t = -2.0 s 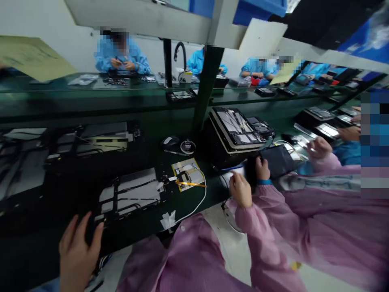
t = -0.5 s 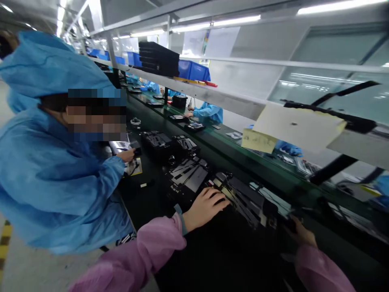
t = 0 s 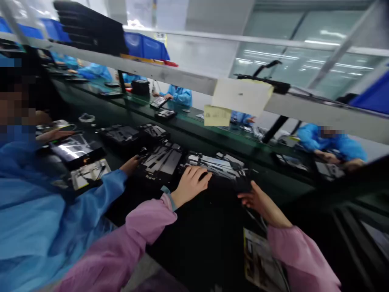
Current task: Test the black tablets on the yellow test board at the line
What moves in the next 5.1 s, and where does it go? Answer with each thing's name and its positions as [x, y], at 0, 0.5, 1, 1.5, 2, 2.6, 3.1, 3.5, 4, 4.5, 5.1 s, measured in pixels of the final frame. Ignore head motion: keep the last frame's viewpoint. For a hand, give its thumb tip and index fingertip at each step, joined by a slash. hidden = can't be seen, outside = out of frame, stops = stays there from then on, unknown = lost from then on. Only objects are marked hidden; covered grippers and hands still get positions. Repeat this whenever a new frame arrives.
black tablet: [216, 170] [203, 243] [198, 244] [198, 243] [200, 245] [211, 245] [225, 241] [199, 242] [198, 243] [197, 246] [204, 236]
orange test lead: outside outside outside outside outside outside outside outside [278, 282] [281, 288] [270, 272]
left hand: [205, 179]/[211, 174] [181, 270]/[189, 271] [201, 254]/[206, 238] [196, 264]/[200, 237] [170, 264]/[178, 245] [182, 258]/[190, 245] [201, 212]/[197, 211] [189, 207]/[185, 209] [173, 257]/[176, 225] [178, 255]/[186, 227] [245, 255]/[250, 257]
right hand: [249, 180]/[245, 188] outside/[243, 273] [217, 260]/[216, 240] [226, 256]/[220, 241] [236, 264]/[228, 257] [259, 256]/[249, 256] [291, 269]/[277, 265] [247, 259]/[244, 252] [248, 264]/[241, 258] [252, 262]/[244, 257] [272, 268]/[265, 259]

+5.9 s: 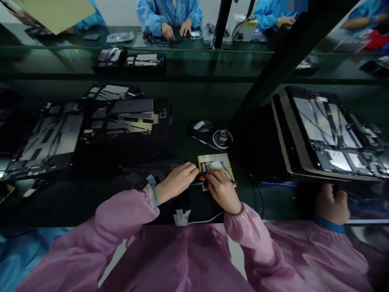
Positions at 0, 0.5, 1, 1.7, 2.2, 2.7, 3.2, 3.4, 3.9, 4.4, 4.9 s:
orange test lead: [205, 178] [204, 179] [204, 180] [204, 180] [204, 181] [203, 180] [203, 179] [215, 184] [215, 184] [216, 183] [211, 192]
left hand: [190, 177]/[195, 177] [190, 176]/[195, 178] [192, 175]/[195, 176] [193, 175]/[196, 177] [194, 175]/[197, 176] [197, 175]/[197, 175] [198, 175]/[198, 176] [198, 175]/[201, 172] [204, 194]/[206, 185] [210, 200]/[212, 194] [210, 213]/[217, 206]
right hand: [209, 181]/[202, 178] [208, 182]/[203, 181] [208, 182]/[203, 180] [208, 182]/[203, 180] [204, 183]/[202, 174] [205, 183]/[201, 174] [203, 184]/[201, 177] [221, 167]/[218, 153] [228, 144]/[228, 128] [232, 185]/[232, 177] [221, 193]/[217, 189]

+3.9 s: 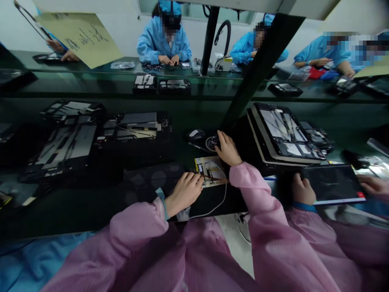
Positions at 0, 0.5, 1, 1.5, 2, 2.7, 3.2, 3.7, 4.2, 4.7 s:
orange test lead: [213, 179] [212, 178] [208, 182] [202, 179] stops
left hand: [202, 188]/[203, 180] [207, 194]/[209, 189] [208, 199]/[214, 195] [201, 183]/[200, 185] [198, 183]/[197, 185] [200, 183]/[200, 184] stops
right hand: [218, 146]/[217, 133] [224, 179]/[224, 174] [216, 182]/[212, 181] [205, 182]/[201, 185] [205, 181]/[201, 183] [203, 183]/[200, 185] [202, 184]/[201, 187] [202, 184]/[200, 187] [203, 185]/[201, 187] [203, 184]/[204, 190]

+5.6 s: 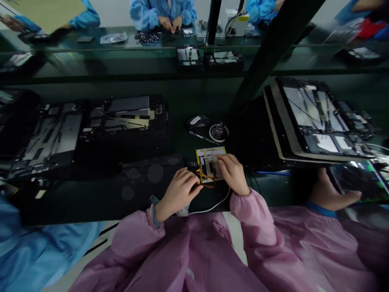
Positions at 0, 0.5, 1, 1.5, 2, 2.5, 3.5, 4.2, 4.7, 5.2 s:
black tablet: [153, 179] [156, 181] [161, 176] [155, 184] [161, 177] [161, 175] [146, 180] [154, 174] [160, 173] [159, 173]
left hand: [202, 187]/[200, 184] [127, 188]/[124, 179] [121, 182]/[125, 171] [110, 171]/[118, 163] [115, 164]/[122, 156] [114, 163]/[121, 156] [120, 170]/[119, 154] [107, 163]/[119, 154] [117, 166]/[123, 157] [119, 167]/[123, 158]
right hand: [218, 162]/[212, 160] [215, 158]/[213, 154] [220, 157]/[214, 151] [169, 212]/[163, 198] [162, 208]/[154, 193] [142, 211]/[135, 197] [130, 164]/[125, 155] [135, 191]/[135, 195] [135, 278]/[131, 279] outside

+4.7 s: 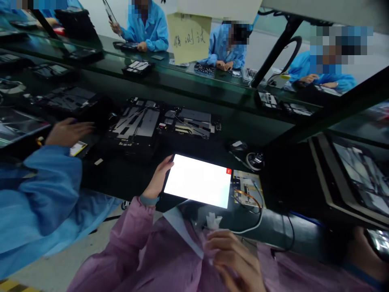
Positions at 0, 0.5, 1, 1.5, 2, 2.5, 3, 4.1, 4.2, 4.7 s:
right hand: [220, 267]/[215, 267] [185, 267]/[177, 271] [180, 267]/[174, 280] [260, 259]/[250, 253] outside/[201, 287] [182, 259]/[174, 252] [189, 218]/[180, 220] [187, 191]/[179, 185] [198, 193]/[190, 186] [218, 196]/[217, 185]

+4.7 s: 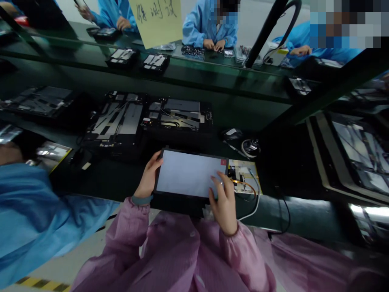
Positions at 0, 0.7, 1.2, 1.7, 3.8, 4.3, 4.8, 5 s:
black tablet: [191, 175] [191, 175] [191, 175] [191, 175] [189, 176] [182, 176] stops
white charging cable: [257, 206] [257, 206] [257, 206] [257, 206] [256, 219] [245, 221] stops
right hand: [212, 189]/[211, 177] [225, 203]/[220, 191] [225, 210]/[223, 198] [220, 207]/[217, 197] [262, 184]/[260, 180] [236, 184]/[233, 183] stops

